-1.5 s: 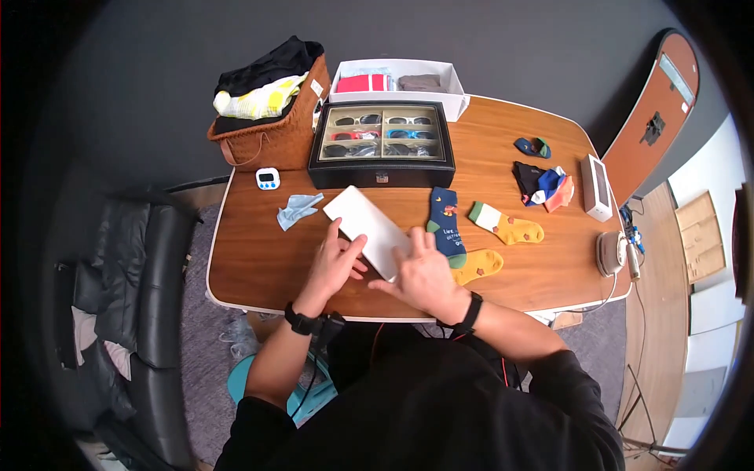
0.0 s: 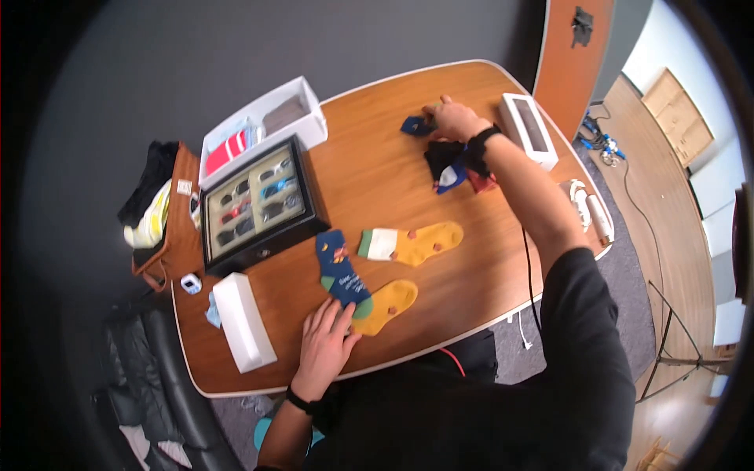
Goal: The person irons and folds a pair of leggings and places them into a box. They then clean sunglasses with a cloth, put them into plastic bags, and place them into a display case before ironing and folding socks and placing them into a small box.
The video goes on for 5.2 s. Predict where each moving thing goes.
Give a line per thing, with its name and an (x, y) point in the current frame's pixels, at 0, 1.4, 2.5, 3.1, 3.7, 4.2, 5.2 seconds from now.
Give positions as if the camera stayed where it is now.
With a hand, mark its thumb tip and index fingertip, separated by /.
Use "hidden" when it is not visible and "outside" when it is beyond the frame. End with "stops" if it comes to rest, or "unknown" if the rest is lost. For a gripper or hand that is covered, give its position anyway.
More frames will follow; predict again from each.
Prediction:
navy sock with white lettering: (339, 274) (305, 285) stops
navy sock with green heel and toe: (421, 124) (382, 206) stops
yellow sock with white and green cuff: (379, 309) (428, 306) (408, 329) (389, 332) stops
small beige travel iron: (583, 210) (583, 210) (583, 210) (571, 245) (371, 336) (379, 330) (425, 308)
left hand: (357, 337)/(351, 307) (327, 300)/(323, 279) (381, 369)/(385, 333) (383, 374)/(376, 337) (376, 372)/(364, 338) stops
right hand: (437, 136)/(430, 119) (451, 294)/(451, 268) (519, 268)/(522, 249) (594, 247)/(576, 261) (374, 343)/(390, 355) (386, 337)/(402, 349) (435, 314)/(443, 330)

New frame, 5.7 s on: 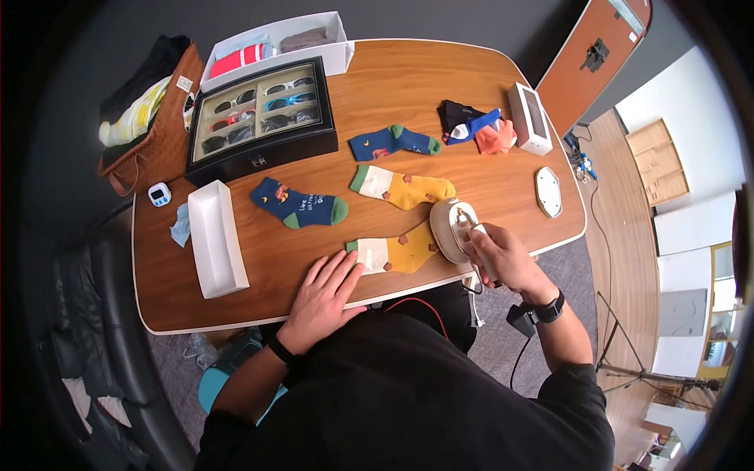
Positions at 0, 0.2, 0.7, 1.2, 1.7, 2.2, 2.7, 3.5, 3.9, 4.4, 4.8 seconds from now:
yellow sock with white and green cuff: (404, 251) (404, 251) (404, 251) (405, 254) (404, 269) stops
yellow sock with white and green cuff: (403, 190) (403, 190) (407, 190) (400, 203) stops
small beige travel iron: (456, 230) (487, 226) (513, 222) (515, 223) (515, 223) (485, 205) (373, 212) (405, 202) (424, 195) (447, 185) (462, 179)
left hand: (362, 311)/(360, 267) (363, 311)/(363, 268) (386, 212)/(392, 191) (370, 227)/(381, 209) (371, 289)/(374, 251) (357, 262)/(353, 230) stops
right hand: (471, 233)/(470, 254) (500, 224)/(494, 243) (529, 216)/(517, 228) (430, 258)/(421, 233) (506, 242)/(516, 219) (506, 208)/(498, 199) (384, 210)/(379, 196) (423, 197)/(420, 188) (442, 189)/(438, 181) (462, 174)/(460, 170) (475, 167)/(473, 165)

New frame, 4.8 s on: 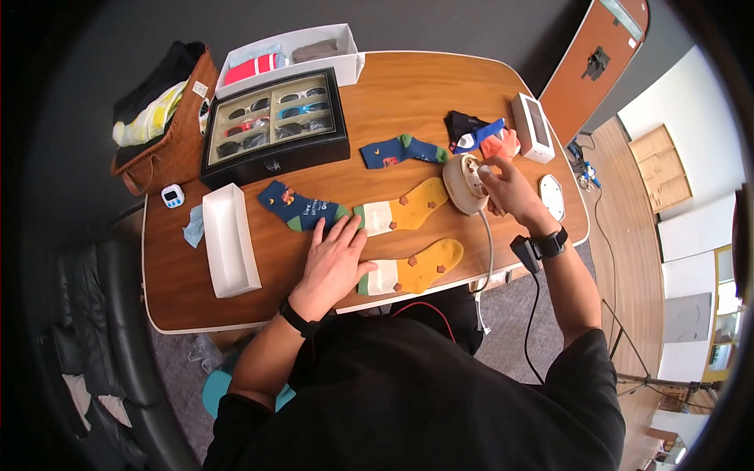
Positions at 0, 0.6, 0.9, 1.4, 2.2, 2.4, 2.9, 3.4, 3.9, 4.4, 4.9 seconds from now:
yellow sock with white and green cuff: (412, 272) (412, 272) (412, 272) (412, 272) (414, 261) (411, 262) (407, 258) (404, 263) (392, 248) (406, 238) (383, 247)
small beige travel iron: (469, 184) (570, 192) (565, 194) (572, 197) stops
left hand: (372, 266)/(362, 230) (372, 266)/(364, 231) (372, 267)/(363, 231) (374, 268)/(369, 233) (367, 265)/(362, 254) (366, 263)/(363, 253) (379, 267)/(381, 258) (394, 264)/(398, 255) (385, 250)/(380, 219) (387, 287)/(388, 208) (369, 244)/(366, 228)
right hand: (481, 174)/(479, 172) (579, 195)/(579, 185) (576, 190)/(573, 187) (536, 196)/(545, 182) (453, 239)/(459, 227) (439, 257)/(447, 237) (420, 274)/(414, 252) (421, 259)/(414, 243) (416, 233)/(410, 222) (413, 229)/(400, 232) (407, 255)/(391, 255)

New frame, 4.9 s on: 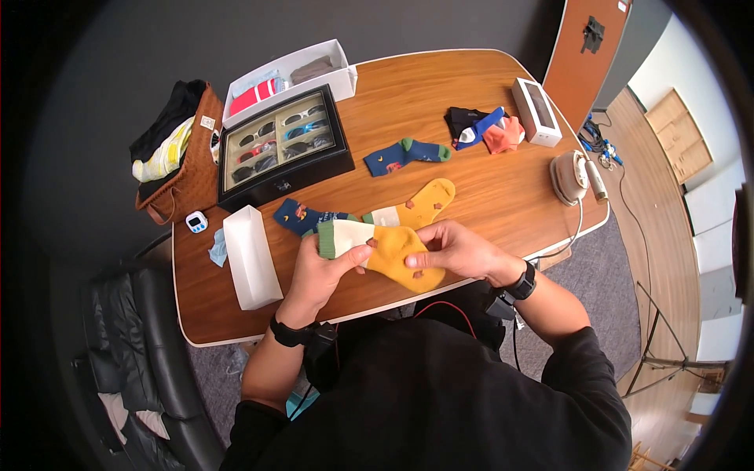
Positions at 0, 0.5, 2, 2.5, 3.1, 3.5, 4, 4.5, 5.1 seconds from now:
yellow sock with white and green cuff: (384, 251) (388, 260) (404, 271) (402, 271) (399, 282) (392, 274) (407, 249) (406, 259) (401, 253)
left hand: (367, 248)/(365, 234) (362, 263)/(363, 251) (389, 267)/(393, 254) (384, 261)/(392, 252) (392, 271)/(391, 265) (368, 268)/(367, 256) (406, 293)/(414, 278) (392, 258)/(398, 231) (403, 267)/(403, 238)
right hand: (405, 256)/(392, 257) (402, 250)/(395, 246) (409, 246)/(399, 248) (404, 248)/(400, 258) (404, 271)/(405, 271) (406, 272)/(406, 271) (421, 231)/(409, 219) stops

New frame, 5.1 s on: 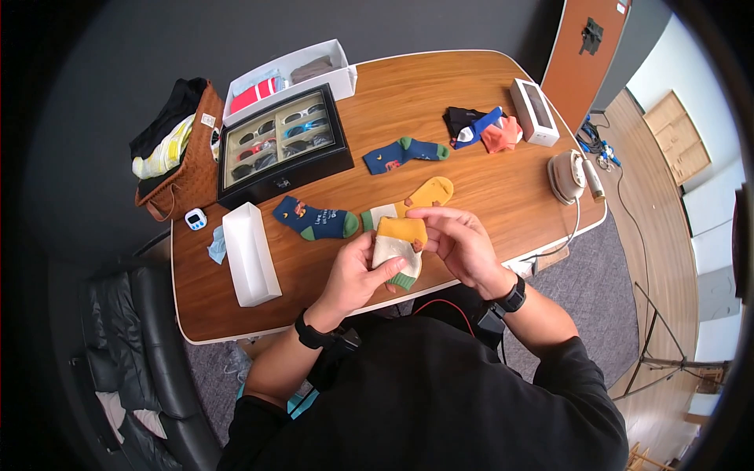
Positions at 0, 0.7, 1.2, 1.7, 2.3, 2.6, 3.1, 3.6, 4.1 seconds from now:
yellow sock with white and green cuff: (399, 248) (399, 254) (406, 256) (399, 252) (397, 253) (395, 254) (394, 256) (380, 258) (373, 280)
left hand: (402, 262)/(401, 234) (395, 269)/(392, 244) (391, 271)/(401, 245) (389, 273)/(387, 233) (385, 265)/(384, 233) (386, 264)/(385, 237) (390, 269)/(387, 237) (376, 269)/(377, 242) (370, 290)/(369, 265)
right hand: (425, 227)/(410, 211) (408, 245)/(400, 227) (412, 235)/(404, 226) (401, 275)/(395, 222) (401, 268)/(400, 236) (401, 259)/(396, 239) (401, 248)/(391, 240) (388, 272)/(386, 240) (384, 292)/(378, 271)

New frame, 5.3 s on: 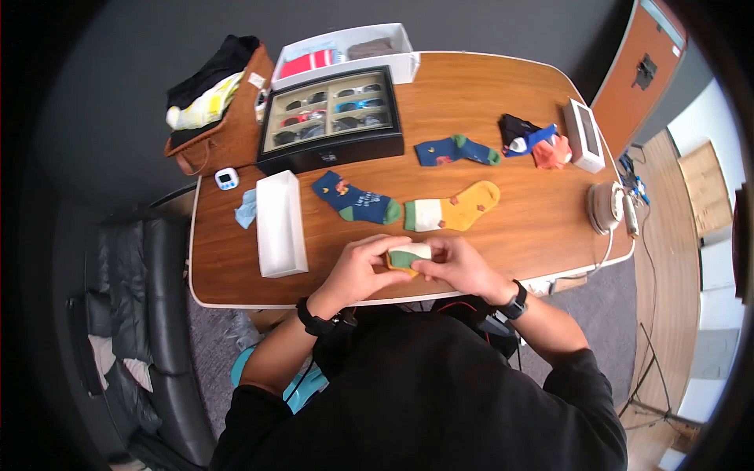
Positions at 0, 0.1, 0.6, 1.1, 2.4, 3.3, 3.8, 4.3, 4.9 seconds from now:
yellow sock with white and green cuff: (408, 257) (400, 260) (278, 253) (289, 263) (288, 270) (277, 261) stops
yellow sock with white and green cuff: (455, 211) (455, 211) (455, 211) (455, 211) (455, 211) (451, 219) (444, 247) (437, 259) (437, 258)
left hand: (406, 275)/(409, 243) (397, 279)/(401, 246) (274, 263)/(273, 248) (281, 273)/(282, 262) (285, 274)/(287, 264) (414, 234)/(416, 217) (418, 261)/(428, 243) (432, 286)/(429, 272) (434, 276)/(434, 268)
right hand: (414, 265)/(418, 266) (407, 274)/(409, 261) (304, 251)/(291, 231) (303, 241)/(294, 238) (304, 251)/(301, 251) (466, 229)/(457, 204) (474, 262)/(469, 245) (448, 289)/(446, 273) (445, 277)/(446, 269)

